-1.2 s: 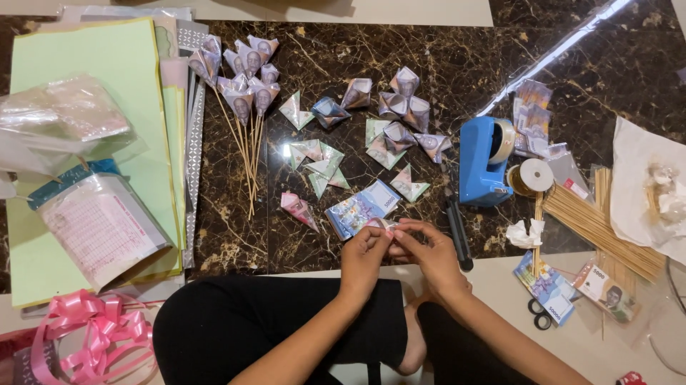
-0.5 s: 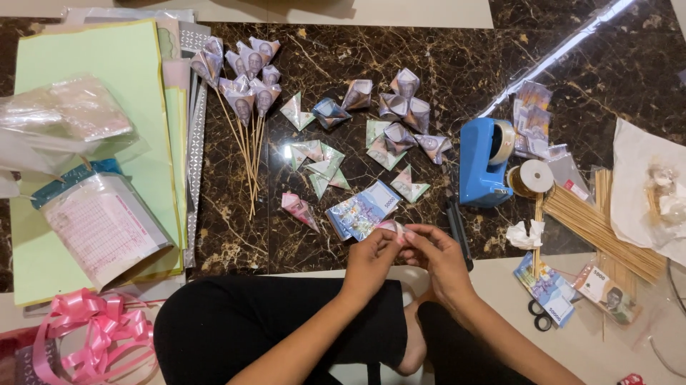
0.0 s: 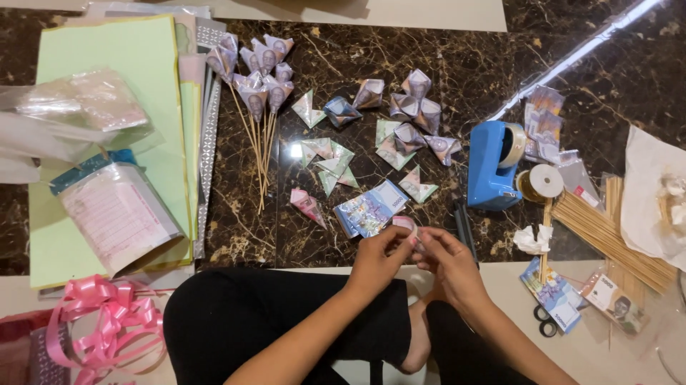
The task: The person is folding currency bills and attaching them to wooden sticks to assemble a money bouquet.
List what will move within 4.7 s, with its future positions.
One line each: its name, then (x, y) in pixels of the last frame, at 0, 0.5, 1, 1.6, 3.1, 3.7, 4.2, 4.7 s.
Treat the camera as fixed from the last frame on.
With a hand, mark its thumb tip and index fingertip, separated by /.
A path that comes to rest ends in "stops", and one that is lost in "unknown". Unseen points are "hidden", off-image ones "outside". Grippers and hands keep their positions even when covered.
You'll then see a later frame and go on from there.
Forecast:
pink folded banknote cone: (405, 228) (275, 171) (299, 199) (356, 185) (417, 224) (418, 225) (411, 223) (415, 233)
pink folded banknote cone: (307, 205) (307, 205) (314, 211) (365, 201) (419, 236) (420, 237) (411, 238) (410, 248)
left hand: (411, 241)/(412, 235) (282, 183)/(281, 182) (325, 212)/(301, 194) (371, 207)/(356, 190) (429, 240)/(419, 223) (434, 250)/(411, 203) (421, 245)/(412, 215) (421, 255)/(417, 217)
right hand: (424, 236)/(418, 228) (421, 239)/(413, 234) (421, 241)/(413, 237) (414, 246)/(410, 235) (409, 263)/(415, 240) (409, 267)/(412, 243) (434, 241)/(434, 230) (427, 246)/(424, 246)

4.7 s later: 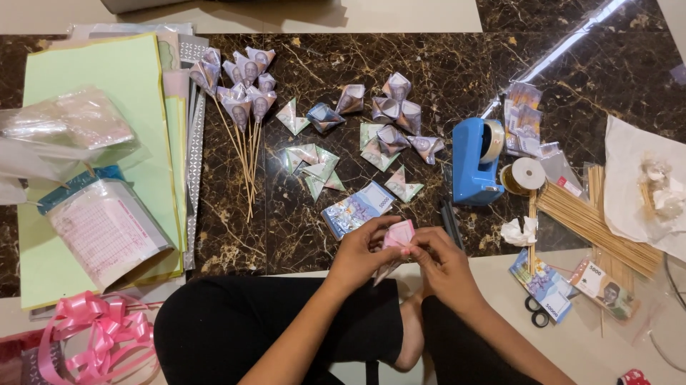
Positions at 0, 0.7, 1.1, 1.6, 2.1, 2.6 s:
pink folded banknote cone: (399, 235) (405, 241) (422, 237) (413, 249) (417, 250) (447, 234)
pink folded banknote cone: (391, 250) (394, 249) (398, 255) (395, 237) (404, 250) (403, 245)
left hand: (405, 256)/(400, 219) (410, 267)/(410, 224) (405, 274)/(405, 228) (391, 251)/(391, 248) (404, 277)/(396, 260) (392, 256)/(389, 242)
right hand: (411, 247)/(408, 248) (416, 250)/(412, 253) (426, 245)/(426, 248) (419, 260)/(420, 259) (423, 267)/(422, 262) (462, 237)/(462, 222)

